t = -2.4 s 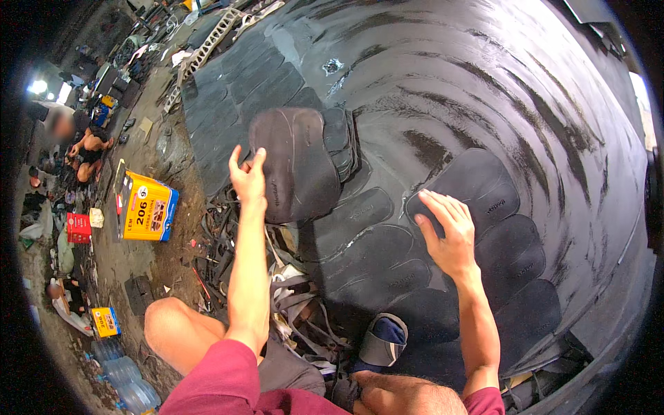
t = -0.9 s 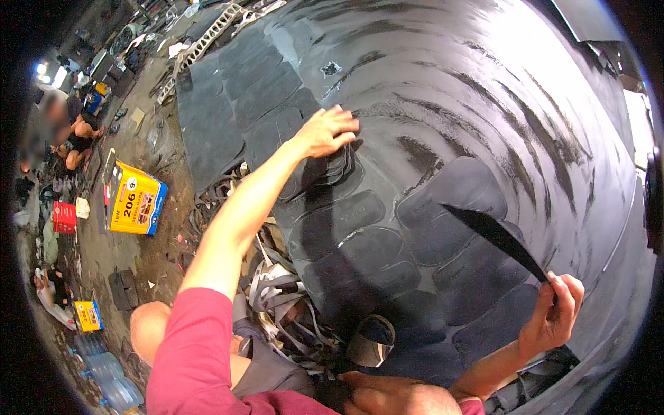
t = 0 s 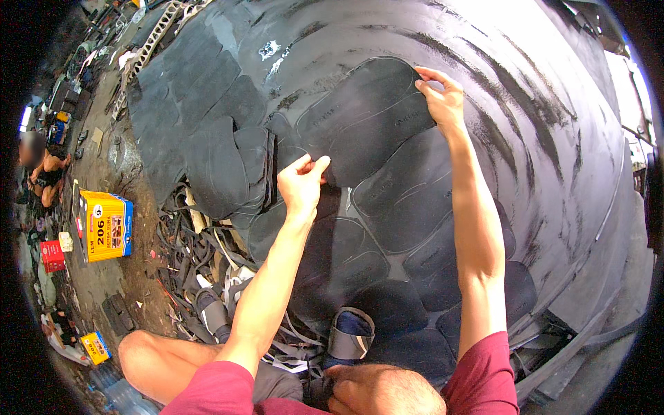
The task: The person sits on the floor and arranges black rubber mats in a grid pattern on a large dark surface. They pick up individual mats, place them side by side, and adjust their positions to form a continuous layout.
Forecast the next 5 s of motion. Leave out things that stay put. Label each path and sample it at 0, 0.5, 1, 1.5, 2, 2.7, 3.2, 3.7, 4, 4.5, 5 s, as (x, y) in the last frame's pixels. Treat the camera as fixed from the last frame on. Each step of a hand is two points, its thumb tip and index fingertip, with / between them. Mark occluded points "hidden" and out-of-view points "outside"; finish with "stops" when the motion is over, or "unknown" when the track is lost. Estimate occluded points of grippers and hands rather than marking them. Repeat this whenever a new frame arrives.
wide black rubber mat: (363, 119) (370, 120) (337, 70) stops
wide black rubber mat: (216, 166) (216, 166) (218, 173) (235, 178) (287, 27) (310, 64) (303, 60) (290, 47) stops
narrow black rubber sole piece: hidden hidden hidden hidden hidden (230, 178) (230, 178) (234, 186) (271, 90) (300, 49) (300, 49)
left hand: (330, 158)/(309, 153) (339, 159)/(318, 144) (220, 193)/(204, 193) (235, 201)/(218, 214) (272, 79)/(278, 65) (297, 125)/(287, 128) (305, 124)/(292, 122) (232, 174)/(217, 211) (263, 87)/(246, 86) (201, 165)/(191, 177) (218, 176)/(197, 171)
right hand: (418, 82)/(418, 68) (417, 88)/(418, 72) (377, 118)/(372, 92) (394, 126)/(385, 102) (334, 38)/(327, 21) (358, 53)/(352, 38) (359, 53)/(351, 30) (317, 80)/(303, 62) (338, 69)/(334, 33) (386, 61)/(368, 51) (269, 113)/(250, 91)

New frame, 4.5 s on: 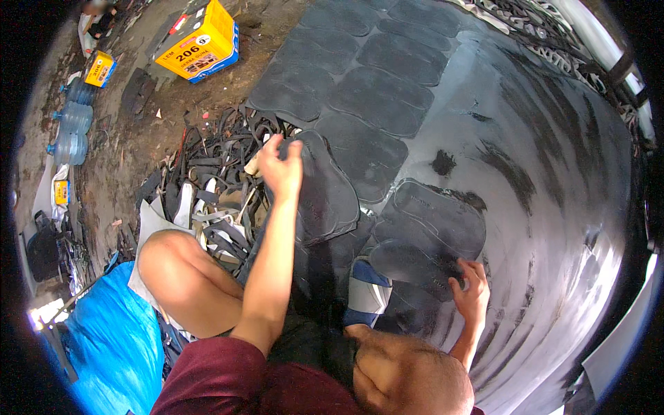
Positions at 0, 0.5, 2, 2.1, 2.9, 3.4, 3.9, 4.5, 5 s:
narrow black rubber sole piece: (415, 265) (415, 265) (415, 265) (415, 265) (415, 265) (413, 263) (485, 250) (490, 113) (477, 124)
wide black rubber mat: (322, 187) (316, 186) (459, 166) stops
left hand: (302, 147)/(286, 140) (301, 171)/(293, 151) (407, 156)/(405, 143) (407, 156)/(404, 144) (411, 160)/(408, 145) (404, 186)/(403, 166) (373, 229)/(380, 212) (443, 100)/(433, 96) (435, 117)/(423, 116)
right hand: (456, 281)/(464, 261) (371, 218)/(387, 185) (485, 182)/(499, 172) (484, 183)/(499, 174) (487, 184)/(500, 174) (386, 285)/(401, 266) (481, 273)/(490, 262) (512, 138)/(521, 122) (499, 140)/(509, 130)

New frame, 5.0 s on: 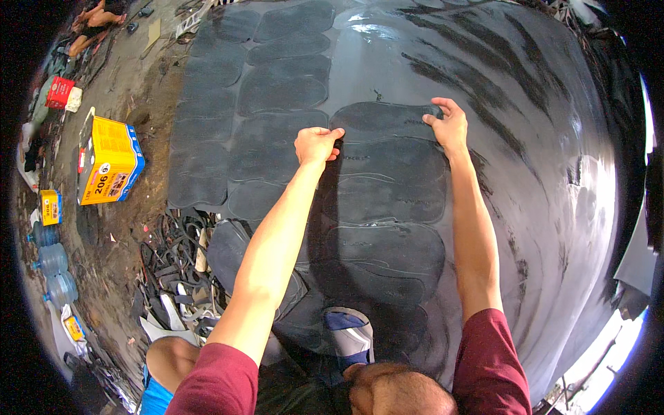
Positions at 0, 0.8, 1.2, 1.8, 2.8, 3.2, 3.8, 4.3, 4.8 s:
stack of black rubber mats: (244, 265) (244, 265) (244, 265) (244, 265) (243, 265) (206, 126) (266, 95) (260, 67) (260, 67)
narrow black rubber sole piece: (382, 283) (339, 283) outside (383, 95) (375, 84) stops
left hand: (342, 130)/(330, 134) (271, 217)/(270, 202) (277, 101)/(278, 88) (333, 109)/(327, 107) (247, 292)/(249, 307) (168, 182)/(145, 164) (242, 136)/(219, 143) (231, 136)/(210, 133) (348, 20)/(342, 21)
right hand: (425, 117)/(433, 99) (347, 282)/(341, 268) (428, 10)/outside (419, 104)/(426, 88) (273, 265)/(275, 245) (241, 200)/(247, 206) (381, 117)/(381, 112) (395, 100)/(396, 95) (418, 41)/(426, 32)

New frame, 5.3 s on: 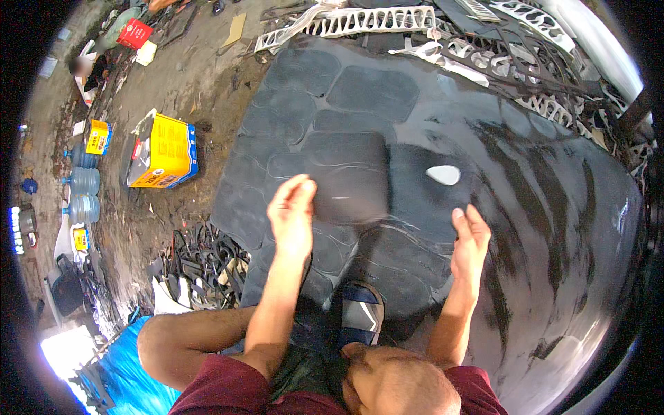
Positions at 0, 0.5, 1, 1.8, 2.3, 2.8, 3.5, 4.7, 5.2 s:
stack of black rubber mats: (301, 182) (301, 182) (301, 182) (301, 182) (301, 182) (301, 182) (301, 182) (291, 261) (197, 407)
black rubber mat with white patches: (431, 195) (495, 207) (436, 166) (427, 179) stops
wide black rubber mat: (344, 178) (295, 180) (295, 180) (295, 180) (298, 173) (467, 111) (450, 120) (449, 126) (449, 126)
left hand: (309, 186)/(306, 177) (443, 268)/(457, 206) (387, 174)/(382, 167) (384, 186)/(377, 182) (288, 199)/(273, 189) (414, 110)/(409, 99) (407, 129)/(404, 123) (245, 258)/(231, 245) outside/(161, 414)
right hand: (457, 211)/(457, 203) (515, 231)/(523, 222) (473, 179)/(490, 158) (449, 189)/(464, 172) (434, 203)/(444, 190) (489, 136)/(509, 127) (474, 141)/(489, 124) (295, 273)/(322, 241) outside

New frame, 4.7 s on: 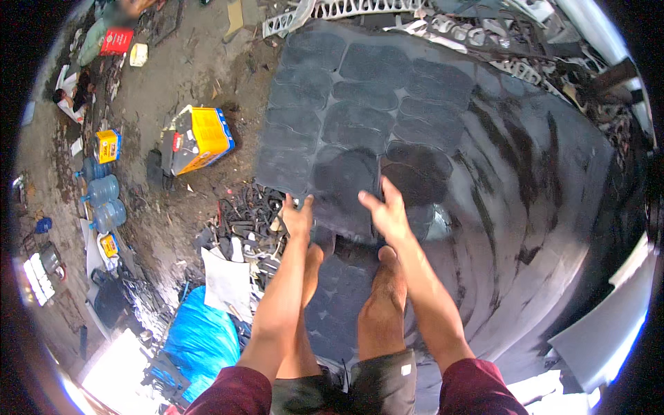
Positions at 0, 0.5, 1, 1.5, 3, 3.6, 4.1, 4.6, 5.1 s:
stack of black rubber mats: (344, 193) (294, 317) (325, 271) (360, 246) stops
black rubber mat with white patches: hidden (287, 339) (180, 315) (347, 394) (370, 363) stops
wide black rubber mat: hidden hidden hidden hidden hidden hidden (352, 153) (354, 156) (390, 367)
left hand: (314, 196)/(298, 190) (277, 350)/(275, 327) (156, 330)/(143, 312) (332, 408)/(339, 384) (371, 342)/(377, 345) (373, 199)/(362, 183) (342, 166)/(325, 153) (333, 167)/(324, 161) (381, 358)/(389, 355)
right hand: (362, 194)/(371, 175) (283, 363)/(287, 340) (349, 327)/(373, 315) (337, 395)/(347, 389) (359, 348)/(370, 352) (352, 364)/(355, 368) (350, 364)/(354, 368) (350, 365)/(354, 368) (385, 382)/(395, 381)

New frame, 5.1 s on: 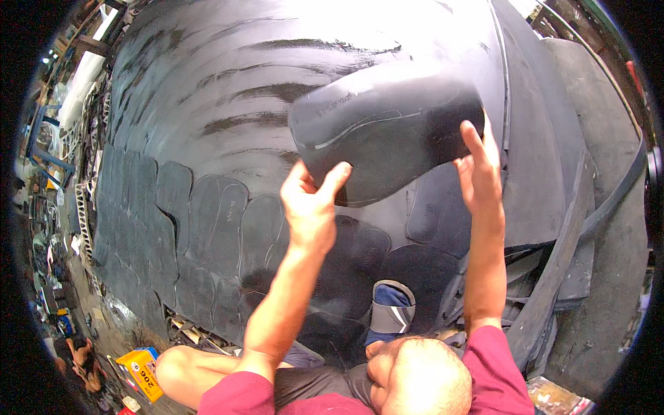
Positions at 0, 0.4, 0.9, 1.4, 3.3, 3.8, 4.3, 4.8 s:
stack of black rubber mats: (154, 244) (154, 244) (154, 244) (154, 244) (149, 243) (150, 236) (184, 246) (145, 235)
wide black rubber mat: (384, 133) (375, 168) (377, 167) (379, 160) (379, 160) (379, 160) hidden hidden
black rubber mat with white patches: hidden hidden hidden hidden (174, 228) (167, 216) (186, 198) (182, 174)
left hand: (341, 167)/(326, 150) (360, 224)/(345, 220) (365, 225)/(347, 223) (363, 220)/(360, 222) (180, 238)/(169, 228) (181, 244)/(171, 243) (194, 256)/(188, 262) (185, 186)/(173, 182)
right hand: (463, 130)/(469, 108) (408, 137)/(403, 116) (408, 136)/(401, 119) (411, 136)/(411, 110) (307, 145)/(309, 127) (183, 232)/(184, 220) (197, 180)/(195, 166) (225, 201)/(219, 154)

